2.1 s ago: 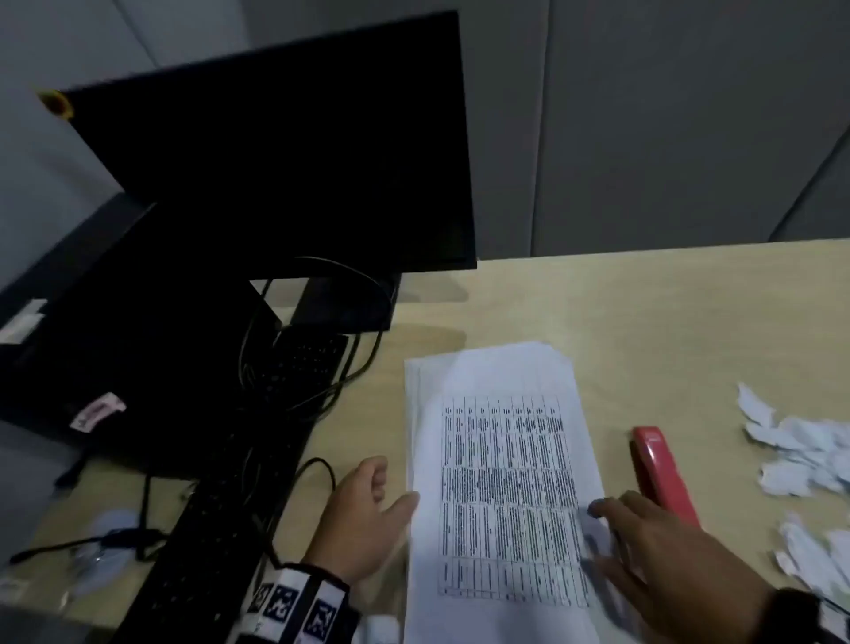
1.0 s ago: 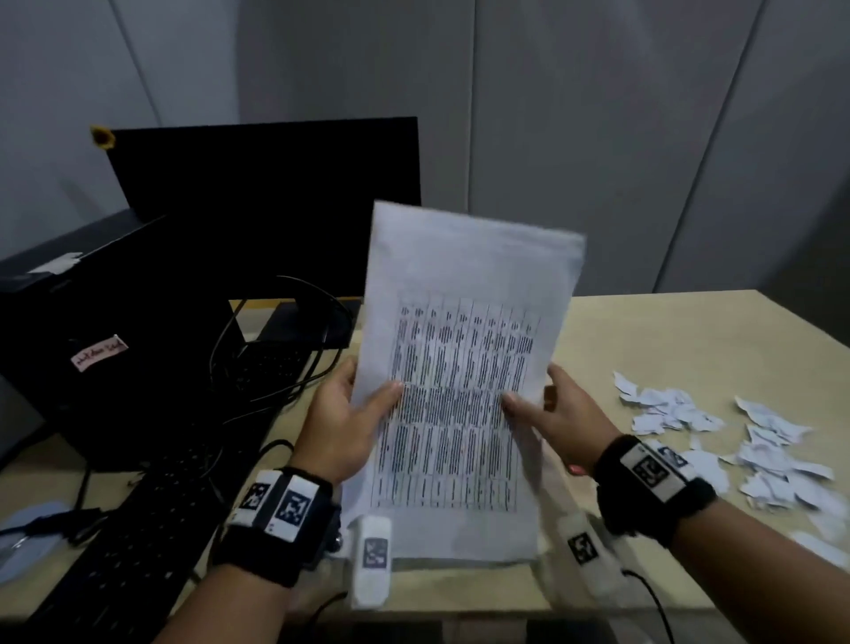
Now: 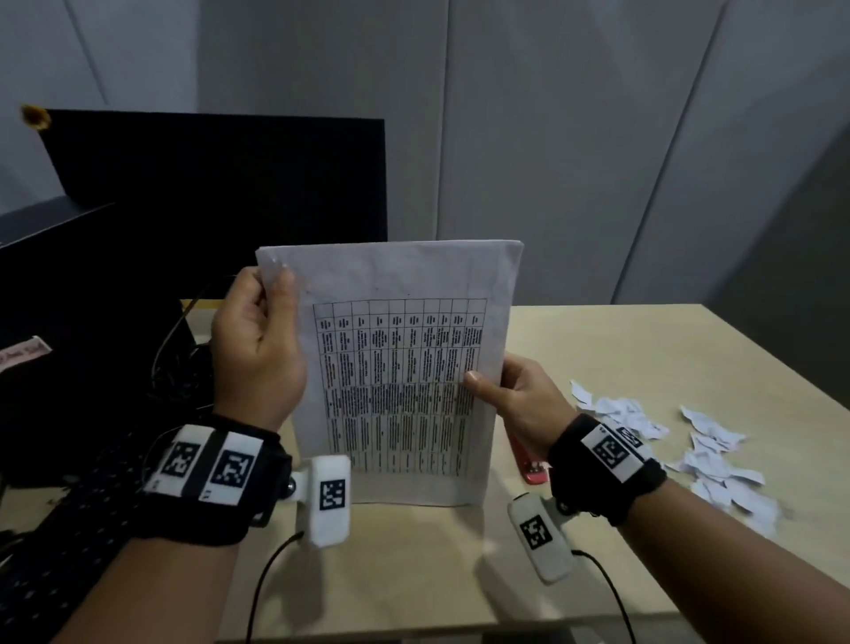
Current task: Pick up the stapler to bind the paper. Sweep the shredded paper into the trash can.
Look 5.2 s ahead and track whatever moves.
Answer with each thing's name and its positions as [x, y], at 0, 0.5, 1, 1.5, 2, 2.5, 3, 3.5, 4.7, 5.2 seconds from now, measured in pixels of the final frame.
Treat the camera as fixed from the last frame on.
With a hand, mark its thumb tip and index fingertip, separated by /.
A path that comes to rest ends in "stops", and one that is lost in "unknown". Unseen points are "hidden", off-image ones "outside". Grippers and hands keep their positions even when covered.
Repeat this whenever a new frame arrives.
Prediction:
stack of printed paper: [396, 378] [381, 374] [387, 374] [392, 371] [400, 370] [398, 374] [381, 425] [378, 473] [412, 471] [412, 471]
red stapler: [527, 461] [518, 447] [635, 223] [437, 187] [424, 192] [419, 189] [407, 197] [508, 387] [492, 421] [492, 421]
left hand: [285, 272]/[295, 306] [285, 277]/[301, 308] [319, 282]/[338, 312] [356, 294]/[375, 318] [366, 294]/[375, 326] [363, 298]/[364, 337] [353, 297]/[354, 337] [316, 354]/[311, 382] [485, 384]/[474, 361] [691, 534]/[666, 479]
right hand: [466, 375]/[454, 363] [505, 430]/[523, 431] [621, 166]/[635, 170] [419, 133]/[440, 135] [391, 155]/[419, 157] [378, 147]/[398, 179] [385, 135]/[389, 157] [491, 351]/[499, 358] [714, 550]/[754, 595] outside

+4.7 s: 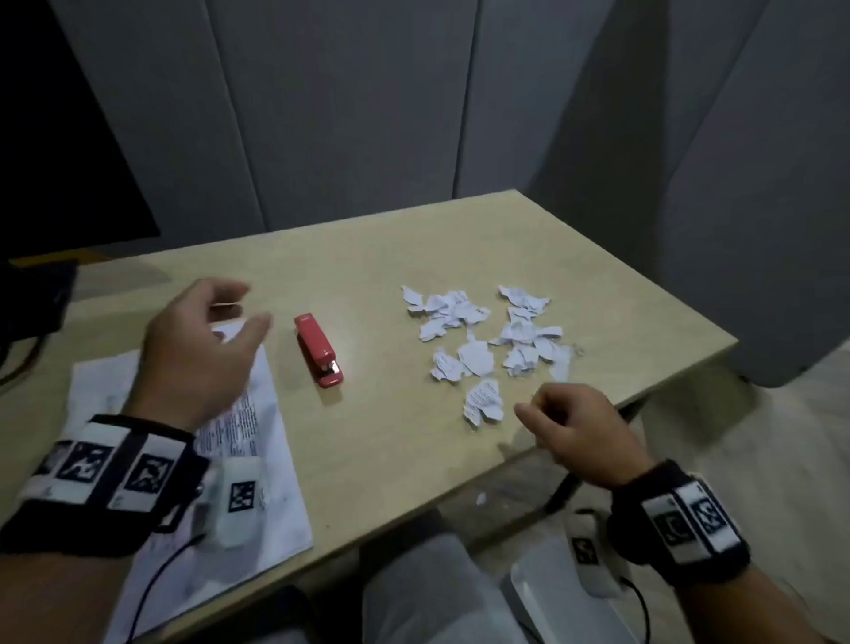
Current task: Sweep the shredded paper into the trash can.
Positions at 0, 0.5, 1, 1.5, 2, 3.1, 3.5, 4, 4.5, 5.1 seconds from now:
white trash can: [564, 584] [564, 584] [579, 574] [607, 490] [656, 487] [648, 481] [646, 472] [672, 476] [673, 476] [660, 463]
pile of torn paper scraps: [485, 339] [485, 339] [594, 340] [634, 341] [658, 354] [690, 350] [599, 338] [647, 334] [634, 331] [582, 323]
left hand: [270, 312]/[253, 288] [505, 397]/[484, 356] [514, 416]/[488, 364] [553, 448]/[528, 411] [631, 515]/[626, 475] [614, 412]/[610, 388] [563, 415]/[538, 390] [626, 464]/[637, 428] [605, 482]/[618, 430] [569, 384]/[557, 356]
right hand: [519, 406]/[547, 432] outside/[613, 636] [556, 625]/outside [623, 531]/[623, 501] [642, 524]/[623, 506] [656, 507]/[638, 485] [657, 505]/[638, 475] [658, 506]/[641, 487] [661, 505]/[646, 474] [663, 496]/[645, 472]

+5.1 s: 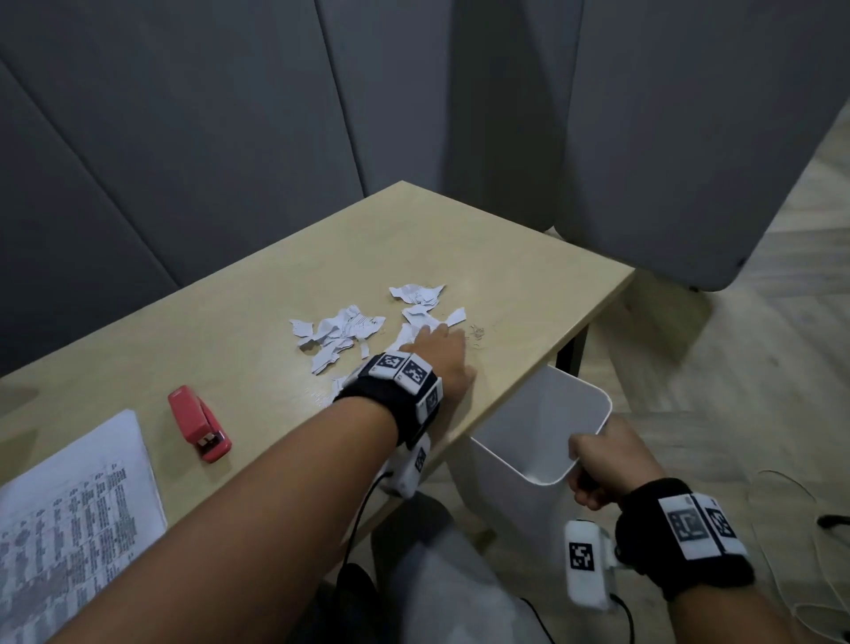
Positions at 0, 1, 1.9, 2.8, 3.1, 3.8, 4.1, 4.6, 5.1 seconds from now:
white trash can: [538, 438] [558, 432] [572, 431] [531, 441] [529, 439] [531, 442] [526, 445] [555, 437] [529, 444]
pile of torn paper scraps: [379, 329] [381, 337] [359, 331] [347, 326] [354, 332] [355, 329] [359, 330] [382, 330] [348, 323]
left hand: [470, 370]/[456, 343] [526, 414]/[517, 373] [562, 430]/[558, 381] [377, 387]/[344, 359] [430, 415]/[402, 398] [454, 368]/[438, 333] [407, 383]/[389, 379] [535, 433]/[536, 408] [394, 353]/[367, 331]

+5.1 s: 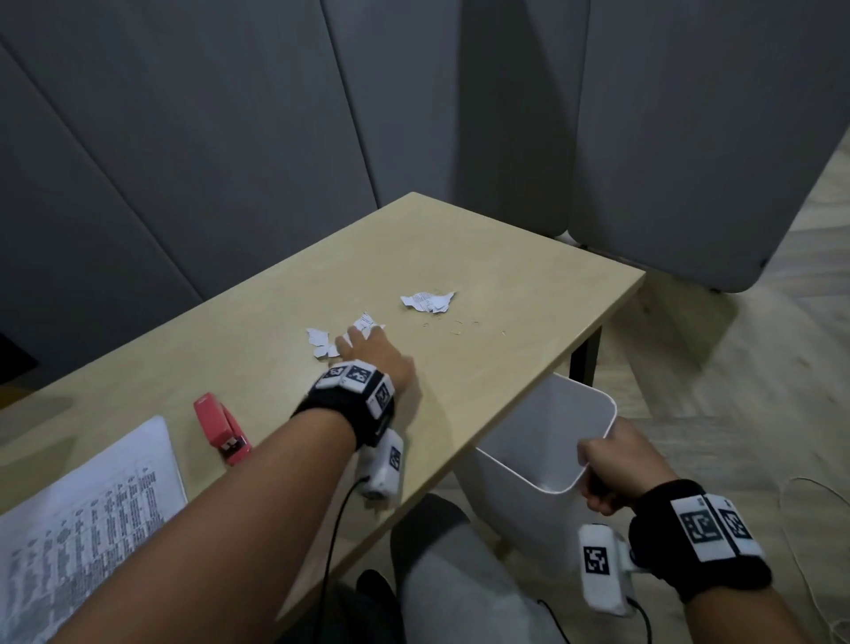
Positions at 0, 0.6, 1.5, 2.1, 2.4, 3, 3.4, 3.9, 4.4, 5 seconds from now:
white trash can: [539, 449] [543, 450] [555, 445] [540, 447] [565, 442] [550, 443] [582, 426] [558, 435] [570, 439] [580, 435]
pile of torn paper scraps: [361, 332] [396, 337] [414, 320] [419, 314] [422, 308] stops
left hand: [405, 360]/[379, 339] [488, 414]/[476, 401] [528, 443]/[508, 414] [461, 366]/[441, 348] [538, 430]/[535, 390] [471, 360]/[442, 329] [586, 469]/[574, 397] [492, 354]/[466, 327] [570, 374]/[563, 338] [579, 396]/[579, 345]
right hand: [596, 460]/[579, 448] [593, 462]/[575, 448] [593, 462]/[577, 446] [597, 461]/[580, 443] [603, 457]/[585, 440] [610, 457]/[588, 429] [611, 455]/[592, 443] [622, 451]/[598, 427] [624, 451]/[599, 427] [629, 448]/[604, 426]

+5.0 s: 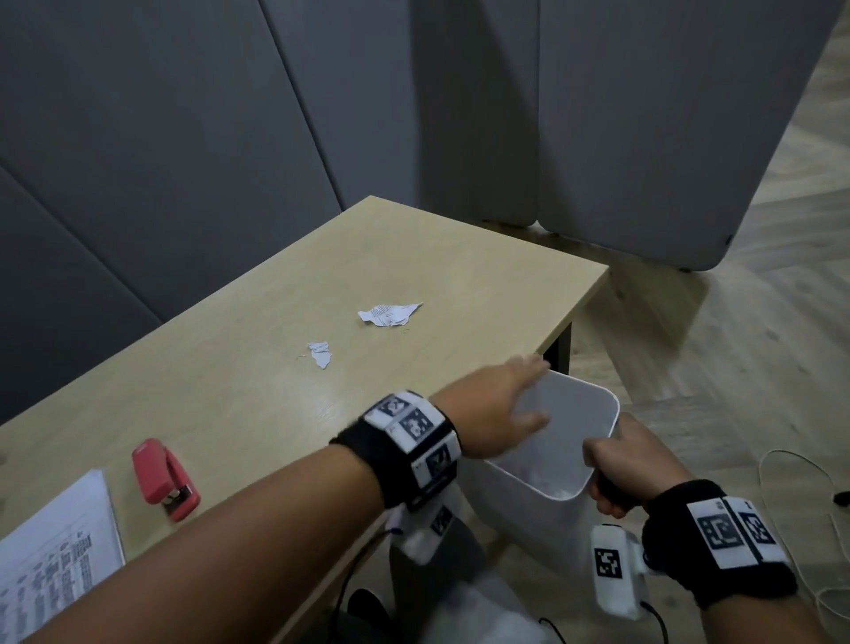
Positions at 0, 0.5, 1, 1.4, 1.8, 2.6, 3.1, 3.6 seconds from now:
white trash can: [551, 449] [532, 452] [531, 450] [526, 449] [528, 444] [513, 456] [538, 443] [536, 516]
pile of torn paper scraps: [382, 319] [431, 332] [418, 319] [418, 317] [320, 352] hidden hidden hidden
left hand: [544, 412]/[542, 355] [448, 377]/[439, 344] [497, 378]/[496, 348] [416, 320]/[395, 303] [494, 398]/[485, 347] [391, 384]/[363, 350] [563, 516]/[548, 448] [466, 494]/[462, 441]
right hand: [601, 459]/[576, 436] [598, 465]/[574, 442] [595, 462]/[572, 446] [589, 461]/[563, 437] [584, 451]/[561, 426] [575, 463]/[554, 448] [589, 469]/[570, 456] [596, 553]/[600, 532]

